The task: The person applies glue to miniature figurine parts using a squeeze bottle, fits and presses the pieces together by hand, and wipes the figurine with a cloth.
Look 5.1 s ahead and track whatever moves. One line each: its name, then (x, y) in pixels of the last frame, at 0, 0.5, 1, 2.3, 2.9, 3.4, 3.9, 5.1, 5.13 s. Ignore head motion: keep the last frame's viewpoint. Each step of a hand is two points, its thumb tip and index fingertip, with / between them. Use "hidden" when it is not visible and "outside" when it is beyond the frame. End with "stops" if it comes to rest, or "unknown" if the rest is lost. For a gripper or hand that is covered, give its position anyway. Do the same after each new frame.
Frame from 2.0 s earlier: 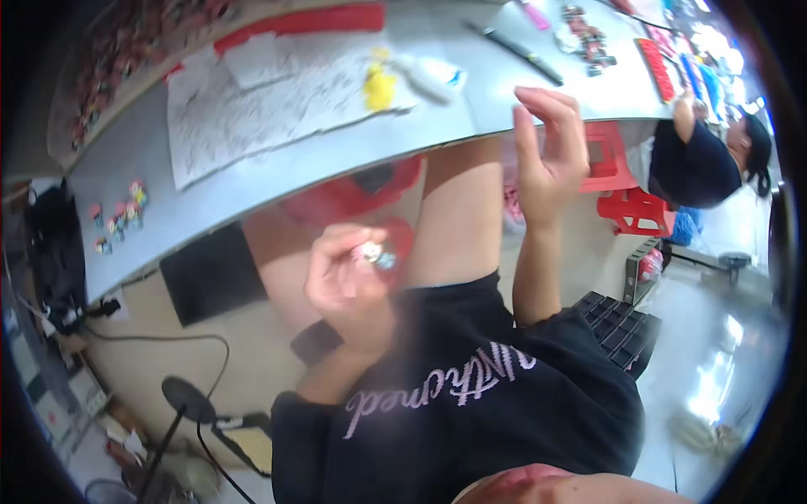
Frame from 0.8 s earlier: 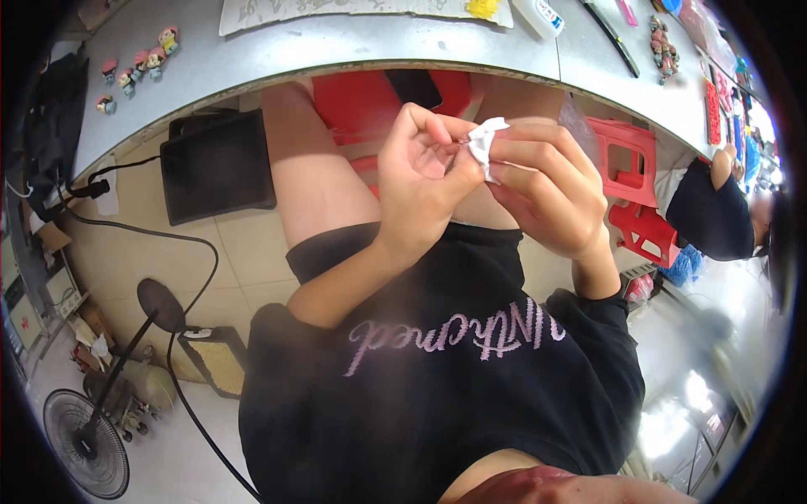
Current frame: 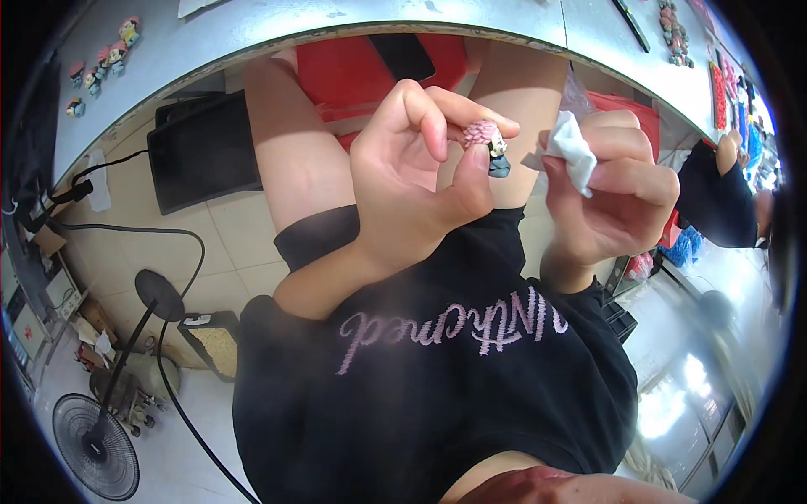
pink-haired miniature figurine: (489, 147) (472, 133) (514, 163) (515, 146) (514, 190) (511, 186) (513, 224) (532, 250) (529, 255)
small white cloth: (571, 151) (496, 157) (571, 173) hidden (571, 146) (556, 141) hidden hidden hidden
left hand: (483, 150)/(441, 143) (473, 145)/(429, 146) (503, 172)/(455, 161) (491, 158)/(442, 143) (503, 188)/(453, 154) (494, 205)/(450, 167) (507, 239)/(452, 203) (521, 273)/(470, 228) (512, 274)/(464, 228)
right hand: (543, 156)/(597, 163) (502, 186)/(530, 170) (596, 208)/(629, 167) (583, 165)/(576, 142) (497, 239)/(531, 150) (476, 225)/(520, 167) (468, 246)/(513, 205) (493, 281)/(536, 254) (487, 284)/(530, 257)

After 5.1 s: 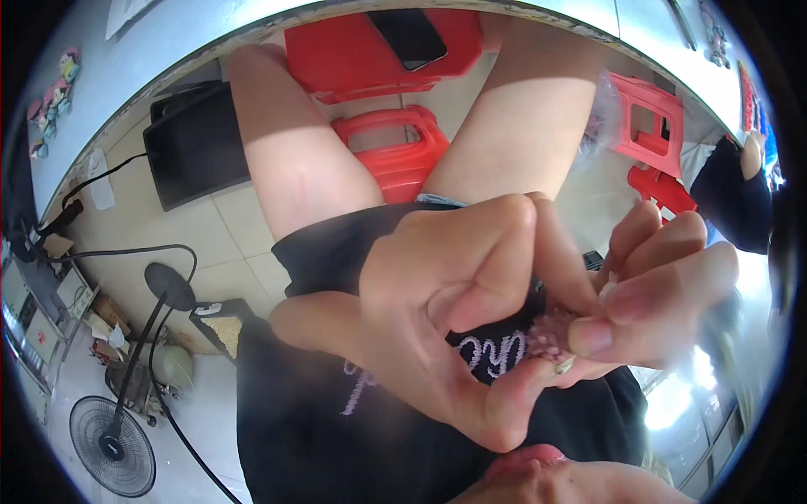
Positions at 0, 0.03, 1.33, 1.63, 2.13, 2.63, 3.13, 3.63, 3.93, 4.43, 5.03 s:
pink-haired miniature figurine: (552, 345) (547, 352) (528, 397) (525, 396) (489, 428) (522, 414) (516, 412) (532, 389) (561, 415) (542, 378) (566, 340)
left hand: (534, 372)/(475, 319) (523, 373)/(467, 320) (496, 437)/(471, 353) (487, 437)/(448, 338) (460, 442)/(422, 333) (484, 434)/(462, 354) (472, 455)/(445, 359) (501, 407)/(465, 336) (529, 402)/(475, 364) (529, 371)/(486, 329) (525, 361)/(486, 319)
right hand: (499, 368)/(556, 355) (492, 371)/(548, 360) (479, 383)/(551, 347) (497, 383)/(557, 363) (456, 418)/(511, 415) (528, 420)/(577, 419) (523, 411)/(575, 401) (480, 380)/(535, 362) (511, 370)/(563, 356) (524, 370)/(543, 328) (509, 322)/(547, 279)

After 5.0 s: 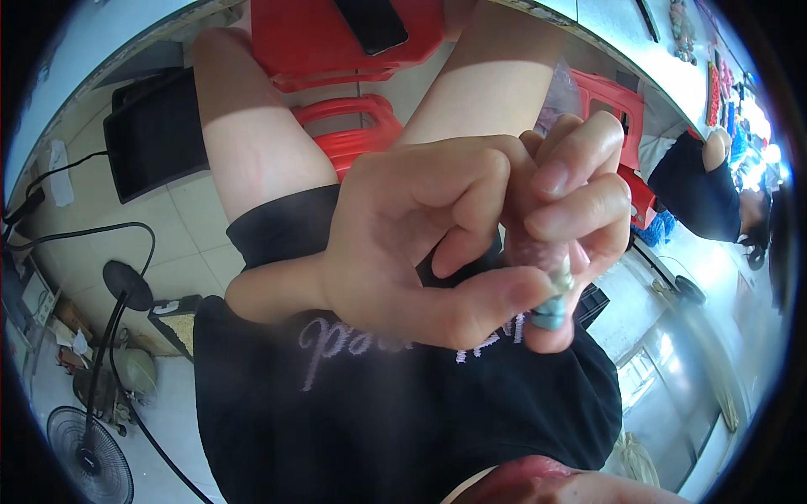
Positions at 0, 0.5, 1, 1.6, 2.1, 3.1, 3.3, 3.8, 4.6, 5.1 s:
pink-haired miniature figurine: (550, 281) (523, 284) (517, 283) (516, 290) (594, 146) hidden hidden hidden hidden hidden
left hand: (510, 305)/(463, 265) (511, 292)/(441, 262) (515, 316)/(432, 262) (507, 314)/(429, 266) (488, 136)/(502, 188) (397, 113)/(409, 129) (395, 108)/(405, 123) unknown
right hand: (488, 265)/(524, 221) (492, 249)/(508, 219) (499, 242)/(526, 207) (462, 261)/(508, 215) (577, 135)/(626, 104) (656, 43)/(670, 47) (655, 20)/(670, 21) unknown

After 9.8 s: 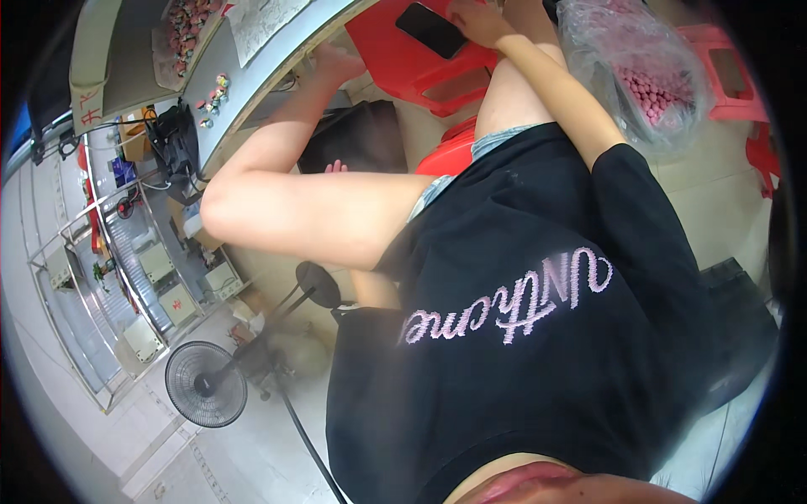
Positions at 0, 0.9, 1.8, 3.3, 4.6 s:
left hand: (350, 42)/(359, 39) (417, 120)/(413, 105) (394, 126)/(383, 106) (386, 190)/(372, 179) (402, 167)/(404, 153)
right hand: (454, 21)/(447, 14) (413, 130)/(402, 112) (448, 132)/(436, 125) (527, 79)/(530, 71) (512, 122)/(507, 130)

